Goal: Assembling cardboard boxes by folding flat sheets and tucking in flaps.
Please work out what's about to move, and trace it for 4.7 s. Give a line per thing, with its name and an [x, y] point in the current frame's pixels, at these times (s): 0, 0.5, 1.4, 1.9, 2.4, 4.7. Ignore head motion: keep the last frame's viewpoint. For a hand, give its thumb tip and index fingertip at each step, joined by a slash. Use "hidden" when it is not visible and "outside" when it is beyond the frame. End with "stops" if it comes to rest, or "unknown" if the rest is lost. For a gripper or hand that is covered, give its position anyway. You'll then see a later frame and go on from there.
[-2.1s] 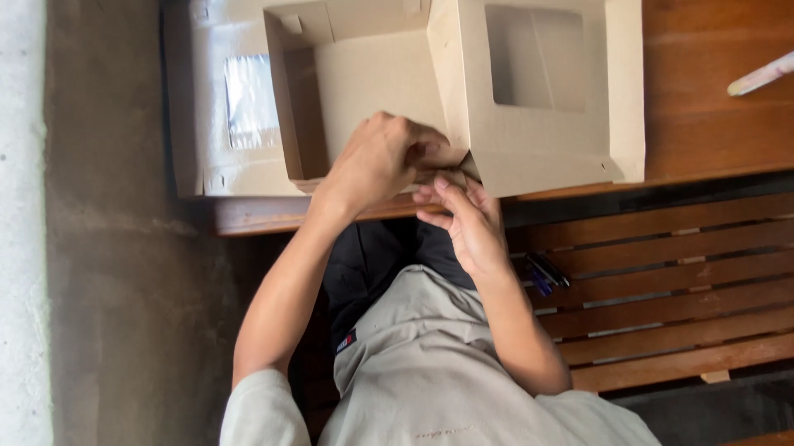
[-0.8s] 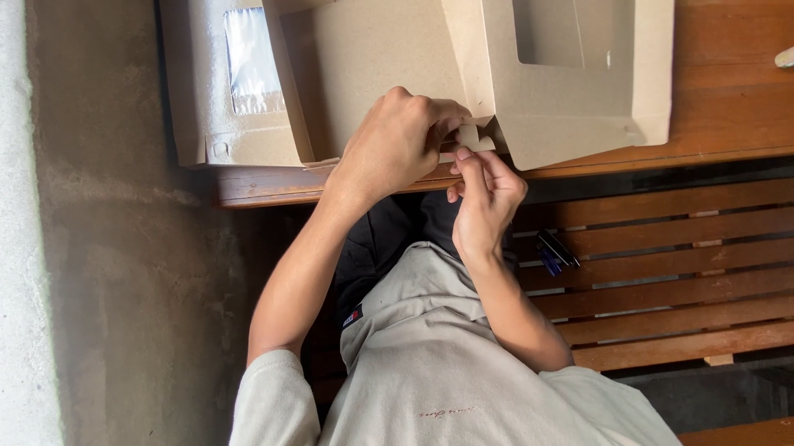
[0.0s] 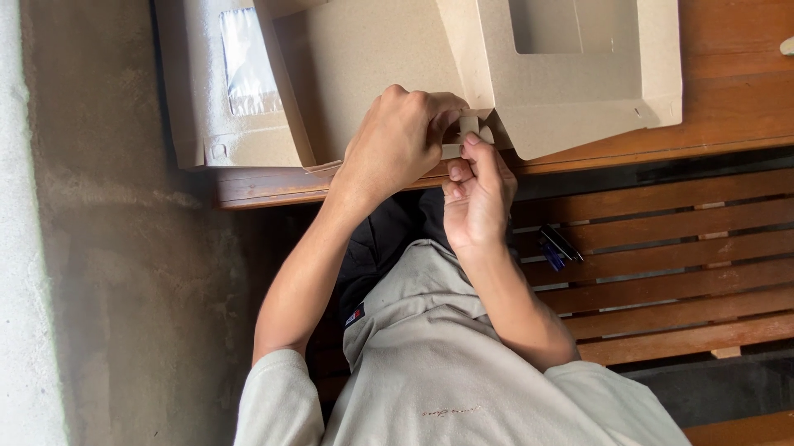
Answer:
unfinished cardboard box with window lid: [474, 59] [471, 57] [470, 24] [463, 29] [465, 36] [236, 21]
left hand: [443, 118]/[457, 125] [441, 121]/[452, 130] [449, 144]/[455, 144] [448, 149]/[453, 152] [448, 155]/[460, 132] [345, 124]/[287, 122]
right hand: [465, 135]/[469, 156] [457, 135]/[466, 158] [459, 130]/[465, 147] [464, 133]/[459, 147] [461, 129]/[493, 129] unknown

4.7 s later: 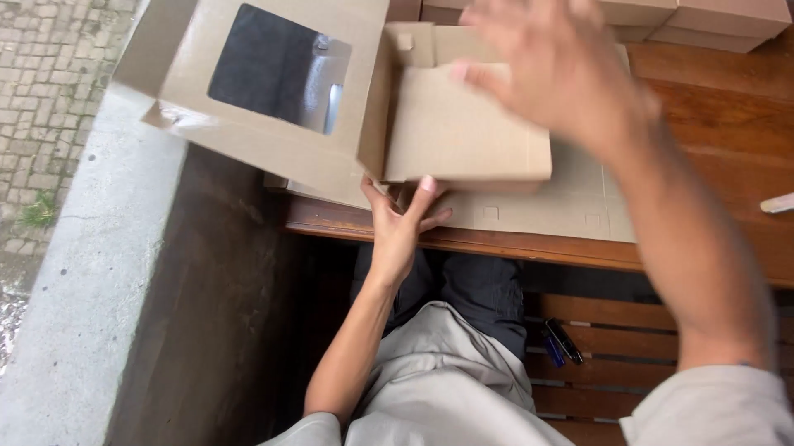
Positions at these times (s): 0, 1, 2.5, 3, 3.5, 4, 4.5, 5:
unfinished cardboard box with window lid: [370, 99] [425, 130] [436, 125] [439, 129] [440, 126] [448, 124] stops
left hand: [430, 183]/[371, 174] [438, 208]/[433, 183] [461, 185]/[455, 185] [474, 190]/[475, 201] [493, 205]/[485, 198] [490, 206]/[483, 198] [469, 203]/[466, 207] [468, 210]/[468, 206]

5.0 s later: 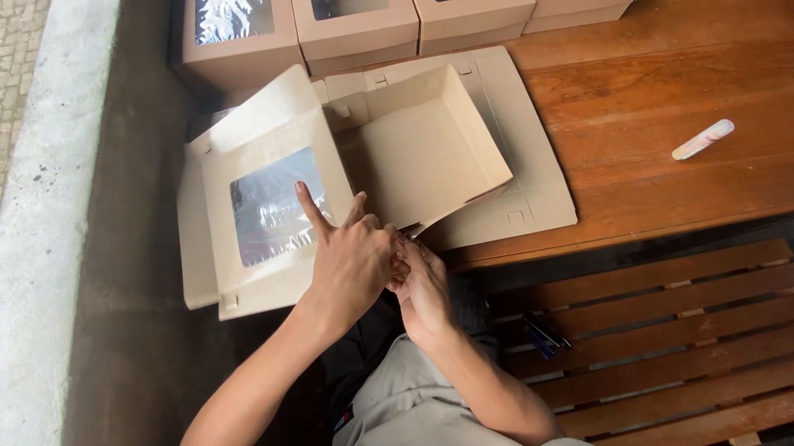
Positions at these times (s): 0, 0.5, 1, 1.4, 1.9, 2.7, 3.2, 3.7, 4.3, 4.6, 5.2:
right hand: [397, 235]/[398, 252] [397, 234]/[397, 251] [395, 236]/[392, 254] [395, 244]/[392, 257] [395, 237]/[391, 245] [397, 238]/[394, 250] [395, 234]/[392, 249] [396, 235]/[393, 249] [432, 237]/[427, 232] [464, 226]/[465, 217] [435, 223]/[457, 199]

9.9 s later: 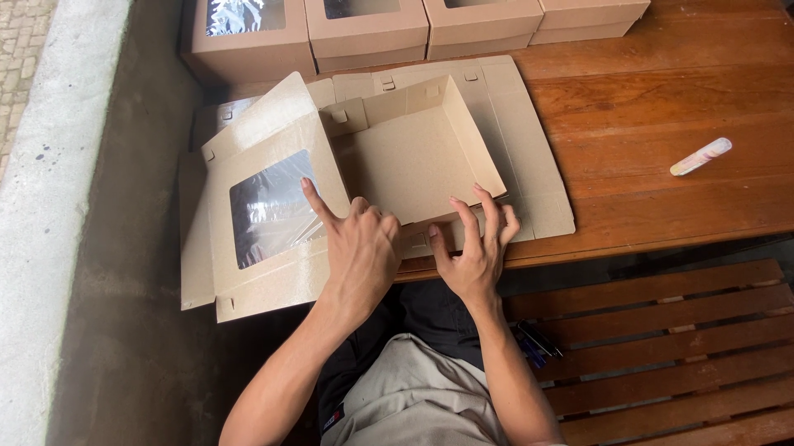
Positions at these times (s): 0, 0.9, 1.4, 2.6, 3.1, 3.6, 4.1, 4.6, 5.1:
unfinished cardboard box with window lid: [339, 170] [337, 171] [337, 183] [372, 111] [381, 127] [390, 144] [387, 151] [393, 167] [341, 177]
left hand: [381, 237]/[382, 234] [387, 266]/[392, 244] [285, 308]/[302, 307] [268, 43]/[285, 44] unknown
right hand: [434, 224]/[451, 201] [434, 226]/[451, 203] [434, 232]/[451, 228] [498, 220]/[535, 181] [368, 321]/[373, 245] [507, 267]/[520, 281] [534, 256]/[570, 225] [522, 238]/[560, 215] [469, 255]/[491, 225]

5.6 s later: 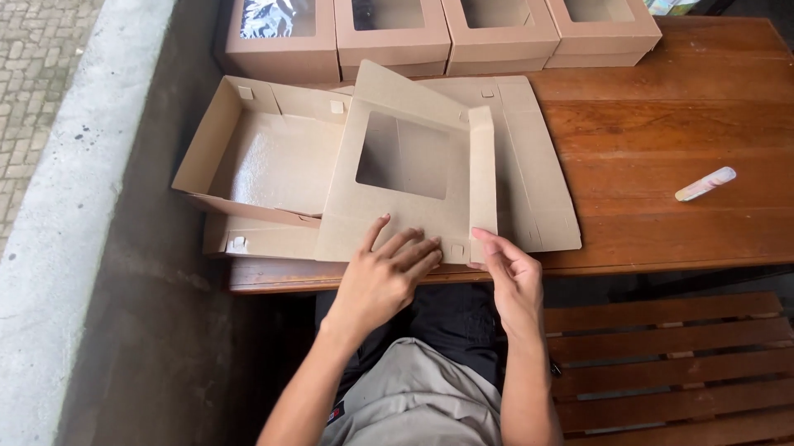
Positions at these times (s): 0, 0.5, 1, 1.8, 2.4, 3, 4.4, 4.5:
unfinished cardboard box with window lid: [340, 164] [341, 149] [338, 138] [335, 149] stops
left hand: [428, 263]/[439, 256] [418, 213]/[425, 208] [415, 192]/[425, 182] [407, 234]/[430, 218] [452, 210]/[454, 189] [451, 187]/[468, 178] [446, 204]/[466, 198] [447, 203]/[464, 196]
right hand: [490, 243]/[476, 228] [485, 225]/[484, 209] [502, 198]/[510, 158] [471, 200]/[473, 191] [465, 210]/[478, 184] [460, 208]/[457, 205] [463, 202]/[455, 213] [462, 202]/[457, 210]

